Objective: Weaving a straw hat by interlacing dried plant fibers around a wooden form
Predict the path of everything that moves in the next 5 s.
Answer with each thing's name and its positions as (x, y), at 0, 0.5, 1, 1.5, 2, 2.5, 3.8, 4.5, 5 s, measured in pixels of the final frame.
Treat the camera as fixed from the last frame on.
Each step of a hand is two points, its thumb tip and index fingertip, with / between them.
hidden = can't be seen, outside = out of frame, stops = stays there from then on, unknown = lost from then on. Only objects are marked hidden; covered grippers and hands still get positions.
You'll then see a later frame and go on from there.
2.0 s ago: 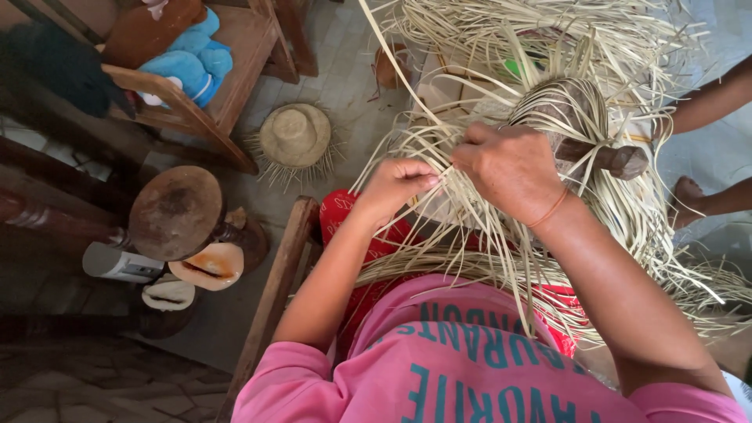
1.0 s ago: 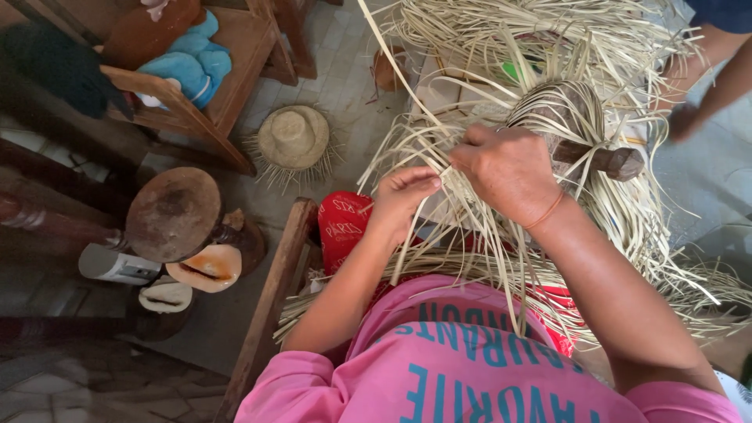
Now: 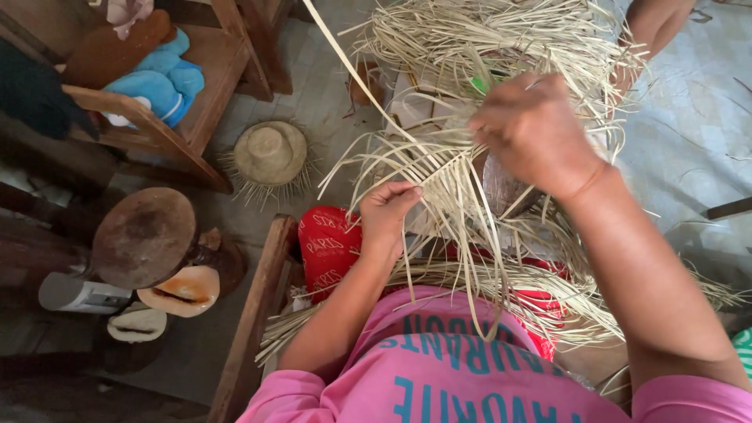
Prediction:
partly woven straw hat with loose strands: (448, 186) (446, 186) (442, 188) (440, 189) (439, 190) (440, 198) stops
right hand: (480, 128)/(478, 132) (458, 150)/(465, 150) (462, 185)/(454, 163) (456, 181)/(455, 164) (443, 183)/(439, 171) (430, 177)/(419, 178) (420, 184)/(423, 173) (429, 170)/(418, 167) (429, 179)/(418, 173)

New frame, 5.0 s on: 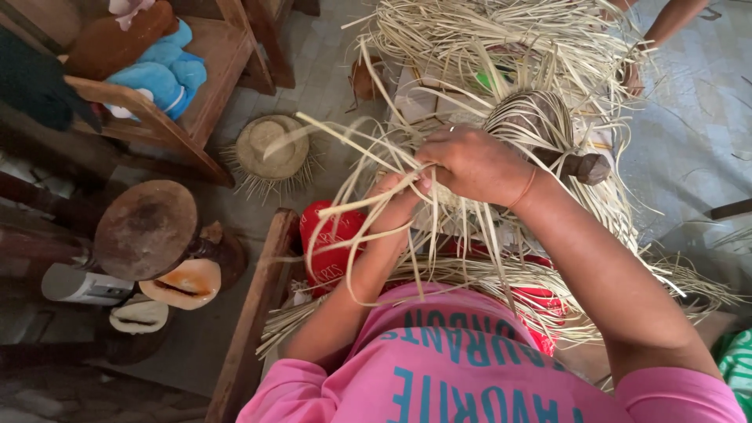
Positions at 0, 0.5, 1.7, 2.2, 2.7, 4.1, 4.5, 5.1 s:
left hand: (434, 175)/(423, 175) (435, 180)/(429, 182) (436, 171)/(432, 166) (437, 171)/(432, 172) (431, 177)/(424, 182) (440, 179)/(435, 179) (447, 188)/(439, 156) (431, 176)/(427, 169)
right hand: (433, 174)/(421, 168) (438, 164)/(433, 165) (437, 165)/(436, 159) (448, 172)/(437, 173) (431, 156)/(437, 157) (434, 173)/(436, 178) (439, 154)/(428, 159) (441, 167)/(434, 175)

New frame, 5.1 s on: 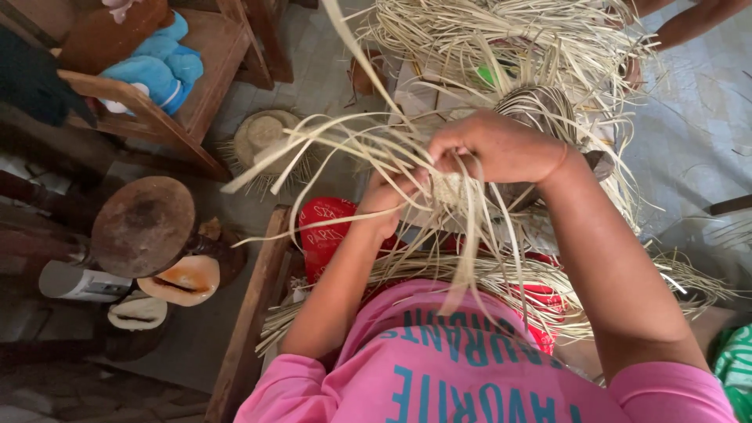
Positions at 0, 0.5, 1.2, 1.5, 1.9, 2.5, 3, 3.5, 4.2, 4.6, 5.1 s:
partly woven straw hat with loose strands: (450, 189) (451, 192) (451, 194) (455, 196) (453, 192) (456, 190) (457, 192) (456, 190) (458, 187) (458, 175) (459, 177)
left hand: (432, 173)/(427, 166) (441, 177)/(433, 167) (442, 176)/(435, 166) (439, 181)/(432, 170) (439, 177)/(435, 171) (440, 167)/(429, 157) (443, 161)/(433, 155) (435, 160)/(422, 156) (451, 160)/(440, 157) (438, 132)/(430, 129) (388, 113)/(396, 119)
right hand: (442, 165)/(435, 173) (444, 175)/(436, 170) (440, 165)/(438, 168) (441, 183)/(441, 183) (436, 152)/(434, 150) (447, 161)/(439, 170) (445, 151)/(432, 154) (443, 165)/(446, 172) (441, 142)/(447, 141) (437, 214)/(402, 186) (499, 286)/(465, 267)

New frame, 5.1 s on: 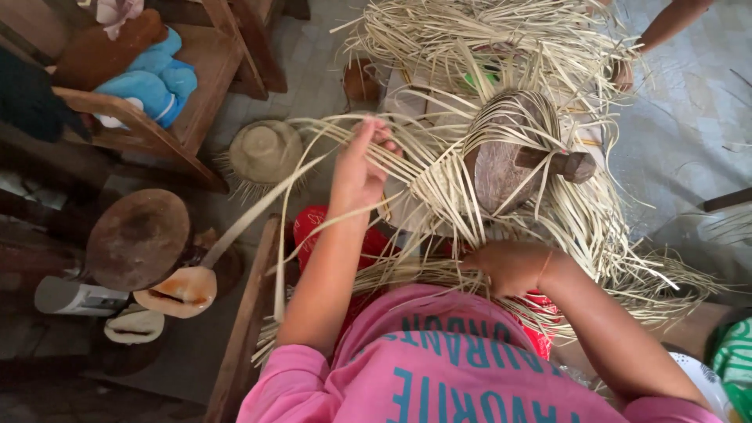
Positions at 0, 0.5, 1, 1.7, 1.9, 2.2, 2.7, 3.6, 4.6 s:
left hand: (372, 121)/(381, 126) (422, 148)/(418, 142) (437, 167)/(425, 161) (434, 156)/(424, 160) (423, 152)/(418, 156) (426, 160)/(419, 158) (433, 164)/(425, 161) (431, 163)/(423, 158) (418, 179)/(412, 167)
right hand: (488, 287)/(455, 270) (420, 248)/(390, 226) (474, 296)/(437, 285) (452, 148)/(462, 148) (456, 150)/(464, 152) (458, 150)/(469, 153) stops

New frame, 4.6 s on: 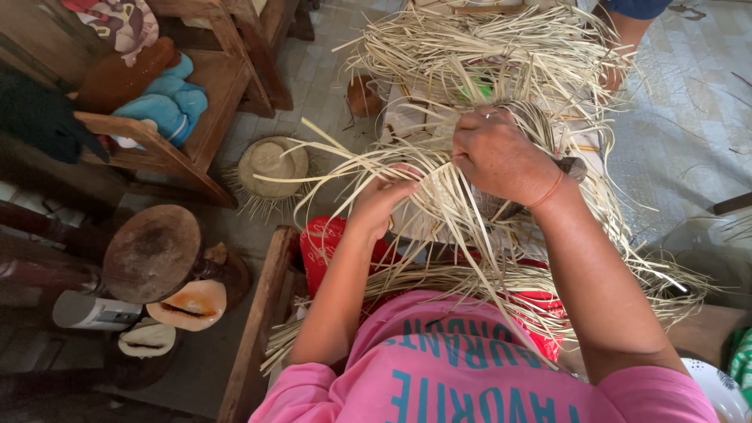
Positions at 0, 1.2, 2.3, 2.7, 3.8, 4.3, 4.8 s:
left hand: (417, 186)/(411, 175) (427, 171)/(422, 170) (397, 183)/(400, 175) (375, 185)/(380, 169) (346, 140)/(367, 144) (384, 219)/(366, 172) (394, 215)/(398, 208)
right hand: (458, 156)/(464, 160) (456, 161)/(458, 164) (452, 153)/(454, 154) (450, 152)/(452, 154) (468, 265)/(458, 254) (486, 309)/(471, 293) (503, 281)/(497, 264)

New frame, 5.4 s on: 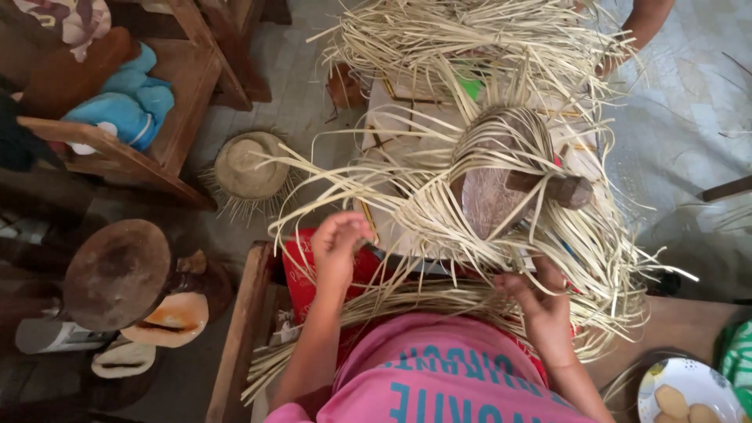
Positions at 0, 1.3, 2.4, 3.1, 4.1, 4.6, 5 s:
left hand: (361, 224)/(366, 219) (410, 210)/(388, 228) (401, 185)/(394, 173) (412, 215)/(395, 218) (415, 210)/(411, 208) (417, 215)/(416, 211) (416, 211)/(414, 194)
right hand: (511, 280)/(525, 258) (487, 256)/(480, 251) (484, 261)/(485, 252) (486, 259)/(483, 258) (488, 262)/(491, 243) (488, 264)/(490, 252) (516, 277)/(521, 237)

